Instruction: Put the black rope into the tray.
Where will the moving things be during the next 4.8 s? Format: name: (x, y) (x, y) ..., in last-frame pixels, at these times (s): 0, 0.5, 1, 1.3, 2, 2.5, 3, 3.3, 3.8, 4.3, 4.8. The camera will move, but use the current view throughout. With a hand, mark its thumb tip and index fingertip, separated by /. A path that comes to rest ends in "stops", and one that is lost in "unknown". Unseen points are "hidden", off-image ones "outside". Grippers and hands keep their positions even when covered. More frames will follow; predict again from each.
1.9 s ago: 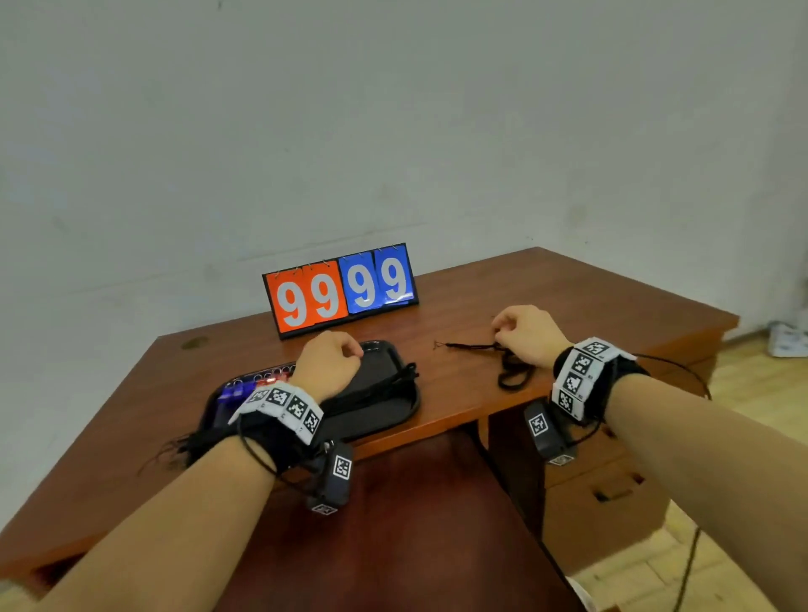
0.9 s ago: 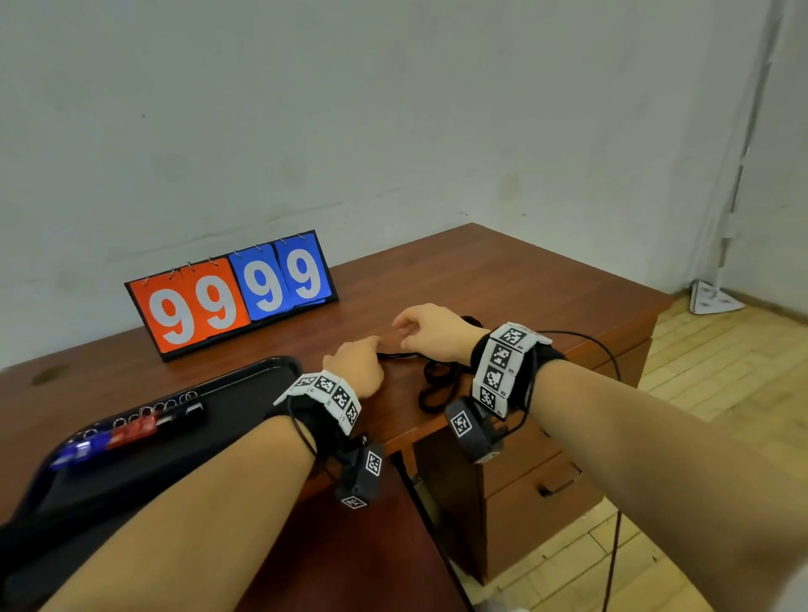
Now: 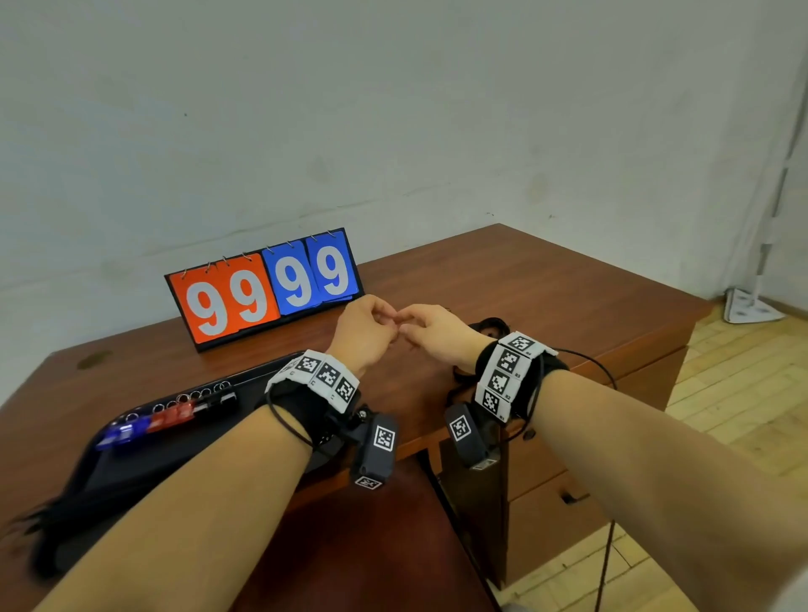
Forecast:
black rope: (401, 323) (399, 314) (371, 305) (354, 295) (277, 328) (184, 415) (181, 455) (193, 455) (194, 461) (208, 458) hidden
left hand: (391, 330)/(394, 318) (333, 320)/(340, 311) (254, 315)/(266, 301) (231, 316)/(240, 296) (127, 376)/(145, 349) outside/(28, 454) (6, 501)/(33, 492) (23, 506)/(50, 496) (24, 515)/(56, 507) (103, 457)/(112, 454) (294, 368)/(305, 361)
right hand: (401, 326)/(391, 322) (423, 306)/(410, 310) (445, 295)/(432, 298) (465, 282)/(451, 285) (419, 287)/(404, 295) (333, 347)/(330, 352) (325, 375)/(318, 382) (334, 380)/(326, 384) (334, 397)/(324, 400) (347, 370)/(336, 367) (459, 334)/(446, 334)

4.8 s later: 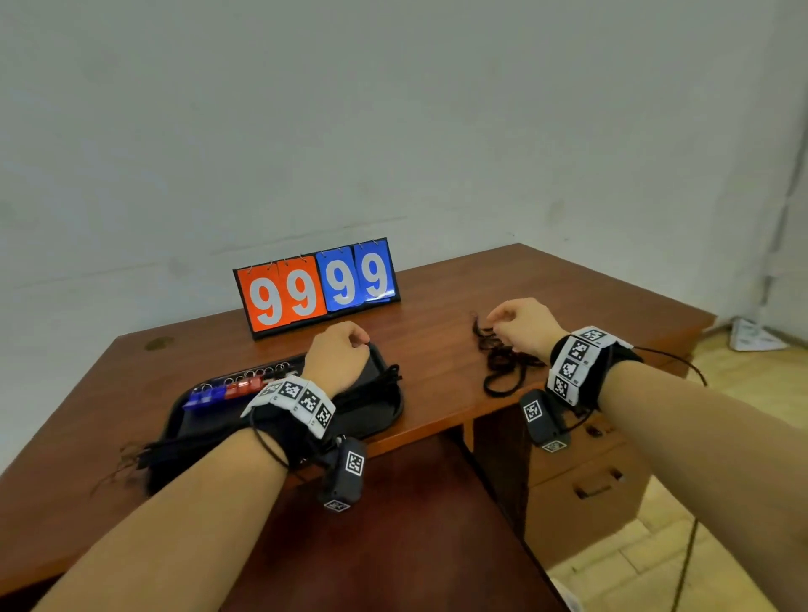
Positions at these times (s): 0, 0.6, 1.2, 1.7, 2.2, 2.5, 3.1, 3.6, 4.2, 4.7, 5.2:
black rope: (495, 353) (498, 345) (492, 341) (482, 321) (474, 329) (465, 309) (409, 292) (386, 276) (378, 295) (403, 295) (413, 318)
left hand: (363, 345)/(370, 339) (430, 317)/(438, 315) (421, 320)/(429, 318) (434, 326)/(430, 308) (428, 305)/(433, 310) (401, 301)/(410, 304) (380, 286)/(387, 285) (276, 289)/(287, 288) (267, 288)/(276, 289) (285, 287)/(295, 287) (302, 284)/(310, 285)
right hand: (499, 325)/(488, 324) (498, 328)/(487, 320) (474, 324)/(475, 329) (457, 313)/(448, 310) (466, 318)/(460, 314) (492, 312)/(478, 315) (407, 296)/(401, 302) (422, 272)/(413, 274) (439, 303)/(434, 302) (478, 299)/(474, 293) (497, 313)/(487, 313)

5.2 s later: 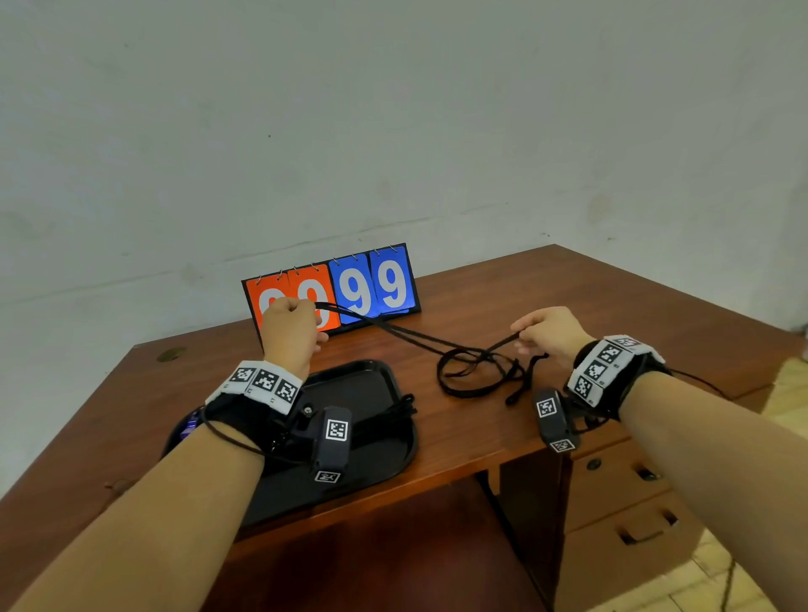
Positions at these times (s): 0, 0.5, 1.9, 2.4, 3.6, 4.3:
black rope: (429, 341) (409, 367) (414, 364) (410, 350) (394, 370) (353, 347)
left hand: (303, 304)/(312, 305) (316, 307)/(324, 308) (324, 288)/(331, 292) (314, 272)/(321, 278) (289, 262)/(300, 268) (245, 279)/(258, 285)
right hand: (528, 335)/(516, 334) (474, 378)/(481, 369) (493, 330)/(491, 319) (454, 402)/(447, 389) (504, 353)/(490, 345) (425, 352)/(425, 352)

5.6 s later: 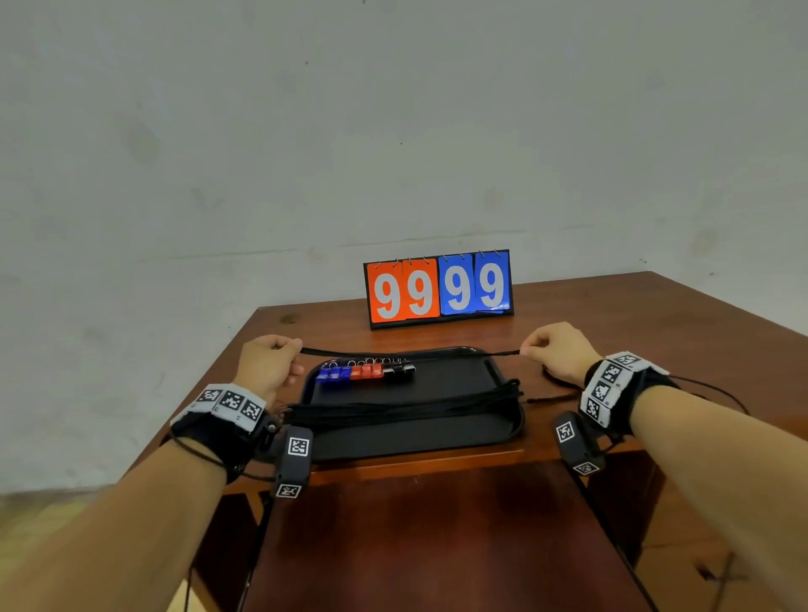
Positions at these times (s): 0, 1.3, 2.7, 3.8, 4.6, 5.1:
black rope: (410, 355) (409, 406) hidden hidden hidden hidden
black rope: (553, 397) (553, 397) (579, 397) (552, 333) (422, 364) (407, 392)
left hand: (296, 342)/(298, 348) (303, 398)/(315, 393) (541, 393)/(537, 394) (470, 322)/(473, 325) (307, 371)/(313, 378) (293, 393)/(297, 394)
right hand: (522, 349)/(519, 352) (519, 358)/(514, 363) (602, 392)/(587, 374) (578, 335)/(570, 334) (530, 352)/(521, 353) (518, 372)/(517, 376)

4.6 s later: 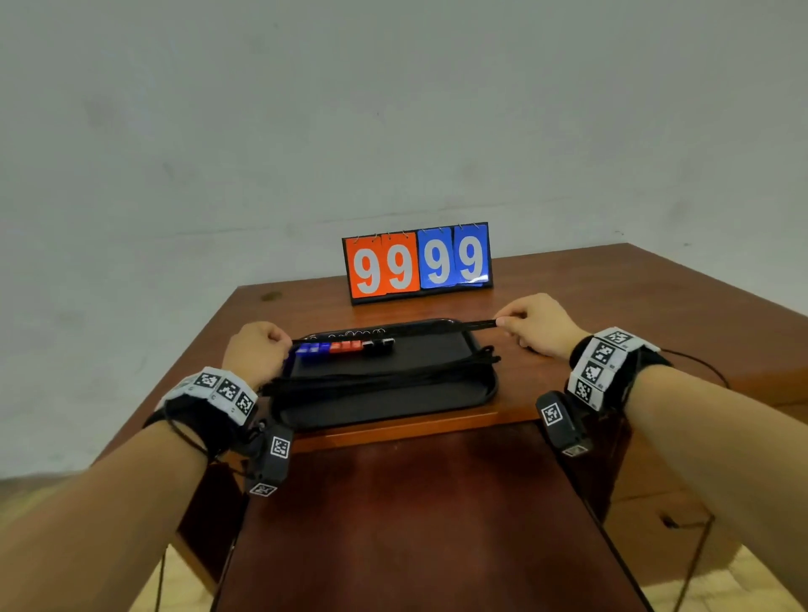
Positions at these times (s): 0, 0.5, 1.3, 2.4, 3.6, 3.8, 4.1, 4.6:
black rope: (398, 333) (384, 361) (382, 374) hidden hidden hidden hidden hidden
black rope: (582, 340) (582, 340) (582, 340) (582, 340) (582, 340) (658, 327) (642, 332) (625, 344)
left hand: (284, 344)/(290, 350) (271, 366)/(275, 367) (271, 382)/(276, 383) (489, 335)/(491, 330) (580, 349)/(574, 343) (580, 344)/(577, 355) (577, 327)/(580, 330) (572, 291)/(576, 283)
right hand: (502, 318)/(494, 320) (492, 339)/(490, 343) (492, 355)/(489, 353) (627, 346)/(616, 330) (620, 360)/(611, 340) (623, 359)/(612, 341) (622, 356)/(612, 340) (568, 325)/(558, 302)

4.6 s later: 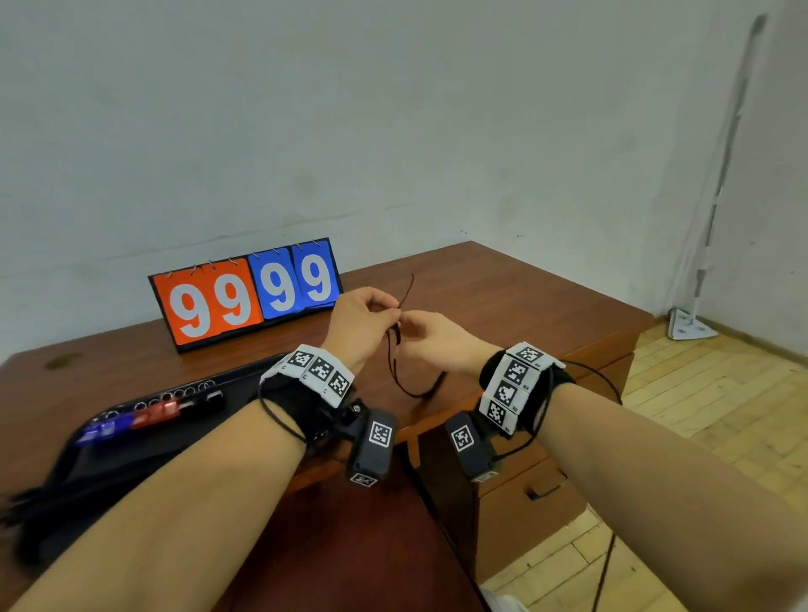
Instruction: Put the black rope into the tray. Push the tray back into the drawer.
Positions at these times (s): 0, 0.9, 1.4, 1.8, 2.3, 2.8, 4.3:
black rope: (404, 389) (256, 367) (157, 424) (175, 450) (186, 449) (194, 451) hidden
black plastic tray: (177, 452) (177, 452) (177, 452) (177, 452) (177, 452) (177, 452) (206, 466)
left hand: (395, 310)/(397, 303) (146, 372)/(148, 362) outside (6, 495)/(13, 492) (7, 503)/(19, 501) (4, 489)/(17, 481) (39, 498)/(55, 503)
right hand: (395, 348)/(386, 323) (308, 347)/(303, 354) (311, 374)/(302, 383) (317, 385)/(316, 382) (314, 386)/(310, 391) (303, 375)/(310, 365) (329, 401)/(329, 401)

